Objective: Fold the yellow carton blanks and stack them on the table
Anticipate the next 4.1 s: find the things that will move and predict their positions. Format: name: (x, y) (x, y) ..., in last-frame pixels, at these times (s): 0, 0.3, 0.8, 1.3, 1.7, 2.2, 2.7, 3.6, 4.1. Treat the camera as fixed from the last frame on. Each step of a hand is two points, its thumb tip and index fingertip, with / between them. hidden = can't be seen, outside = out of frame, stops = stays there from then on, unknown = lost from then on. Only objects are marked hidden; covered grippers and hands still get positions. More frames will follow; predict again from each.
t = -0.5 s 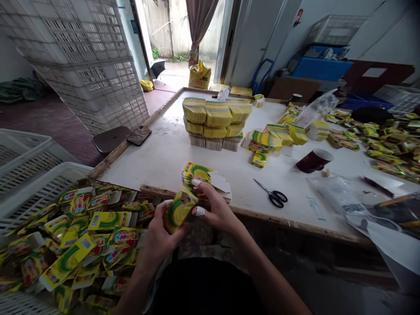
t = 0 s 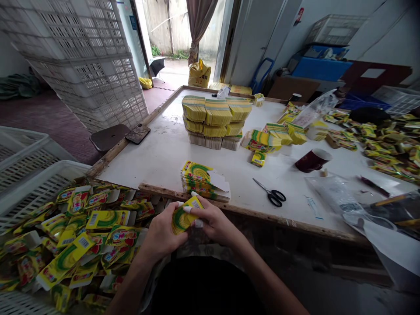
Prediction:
yellow carton: (186, 215) (130, 202) hidden hidden hidden hidden hidden hidden hidden
yellow carton: (203, 174) (203, 174) (193, 178) (181, 212) (185, 222) (197, 223) (191, 219) (189, 218) (182, 217)
left hand: (186, 228)/(183, 207) (143, 209)/(142, 199) (154, 208)/(166, 198) unknown
right hand: (194, 223)/(183, 211) (198, 199)/(205, 177) (201, 197)/(202, 178) (184, 229)/(187, 212) (199, 220)/(189, 221) (201, 209)/(209, 192) (195, 222)/(189, 201) (197, 227)/(189, 223) (188, 225)/(183, 224)

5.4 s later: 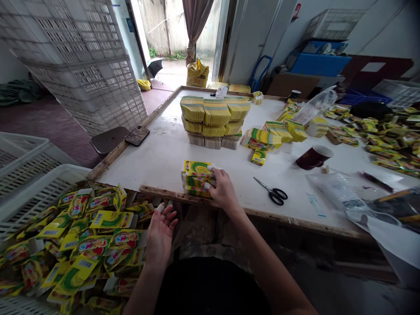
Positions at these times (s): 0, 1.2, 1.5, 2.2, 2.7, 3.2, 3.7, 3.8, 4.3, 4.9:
yellow carton: (199, 169) (172, 217) (181, 213) (190, 203) (191, 238) (202, 228) (190, 224) (193, 227) (190, 220) (190, 218)
left hand: (158, 209)/(164, 204) (169, 209)/(180, 208) (169, 213)/(180, 198) (185, 207)/(188, 204) (200, 257)/(203, 225) (208, 247)/(198, 213) (202, 235)/(194, 211) (199, 232)/(190, 208) (194, 229)/(189, 209) (196, 230)/(190, 209)
right hand: (213, 183)/(210, 169) (186, 243)/(192, 237) (184, 235)/(194, 218) (196, 214)/(199, 215) (198, 230)/(186, 225) (197, 219)/(194, 205) (193, 233)/(186, 209) (198, 227)/(187, 213) (198, 226)/(187, 215) (196, 234)/(190, 217)

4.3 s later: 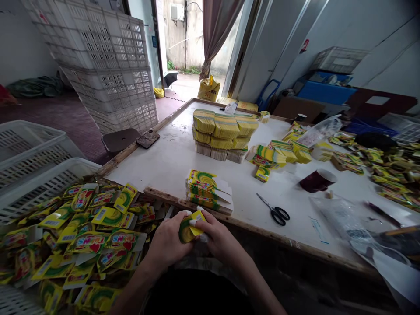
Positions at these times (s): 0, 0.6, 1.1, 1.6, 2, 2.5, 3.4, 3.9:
yellow carton: (191, 227) (192, 226) (140, 207) (151, 218) stops
yellow carton: (207, 181) (207, 181) (207, 181) (200, 182) (184, 201) (189, 212) (201, 230) (198, 224)
left hand: (193, 237)/(190, 216) (196, 239)/(192, 217) (134, 215)/(150, 207) (177, 213)/(180, 211) (166, 213)/(176, 206) (180, 211)/(185, 208) (205, 250)/(196, 212) (204, 239)/(196, 217)
right hand: (198, 235)/(189, 222) (196, 242)/(192, 224) (215, 192)/(216, 177) (216, 194)/(209, 182) (199, 217)/(200, 198) (191, 225)/(193, 213) (204, 219)/(198, 208) (191, 240)/(190, 210)

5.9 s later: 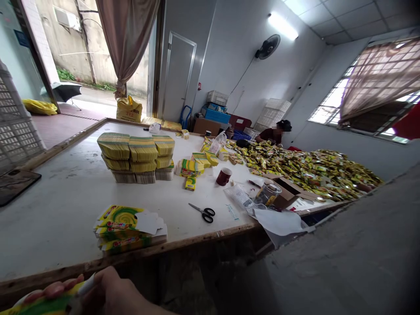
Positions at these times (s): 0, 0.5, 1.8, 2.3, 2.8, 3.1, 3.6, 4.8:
yellow carton: (96, 252) (49, 310) (110, 302) (97, 300) (34, 308) hidden hidden hidden
yellow carton: (128, 220) (128, 220) (128, 220) (128, 220) (128, 220) (119, 219) outside (85, 299)

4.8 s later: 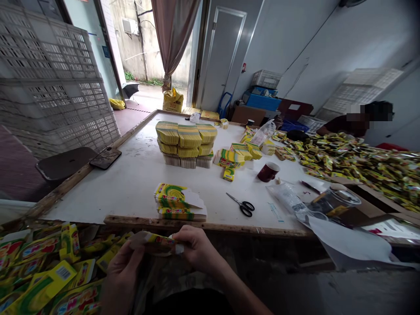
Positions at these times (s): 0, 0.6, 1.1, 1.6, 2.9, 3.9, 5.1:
yellow carton: (155, 242) (174, 252) (168, 250) (166, 258) (69, 251) stops
yellow carton: (177, 194) (177, 194) (177, 194) (177, 194) (158, 240) (177, 252) (97, 251)
left hand: (137, 245)/(136, 231) (180, 261)/(165, 235) (173, 259)/(160, 235) (172, 268)/(169, 241) unknown
right hand: (174, 248)/(166, 245) (166, 246)/(166, 227) (169, 250)/(158, 234) (171, 274)/(165, 254) (160, 258)/(159, 243) (168, 247)/(168, 230) (175, 212)/(179, 194)

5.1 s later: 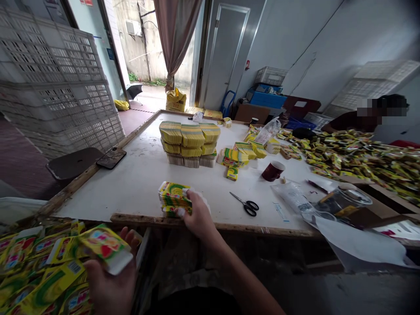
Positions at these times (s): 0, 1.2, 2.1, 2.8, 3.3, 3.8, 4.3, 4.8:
yellow carton: (105, 248) (102, 291) stops
yellow carton: (176, 194) (161, 236) (176, 247) (169, 261) (169, 264) (97, 254) (108, 254) (108, 254)
yellow carton: hidden (185, 205) (185, 205) (185, 205) (185, 205) (180, 205) (146, 246) (163, 238)
left hand: (98, 255)/(119, 233) (149, 241)/(150, 231) (179, 258)/(166, 235) (174, 268)/(168, 240) (172, 270)/(168, 240) (130, 243)/(92, 236) (146, 245)/(158, 227) (163, 244)/(158, 240)
right hand: (179, 211)/(183, 193) (178, 243)/(171, 240) (178, 244)/(170, 234) (179, 271)/(165, 268) (172, 278)/(166, 275) (190, 214)/(187, 199) (161, 266)/(166, 236) (170, 249)/(172, 243)

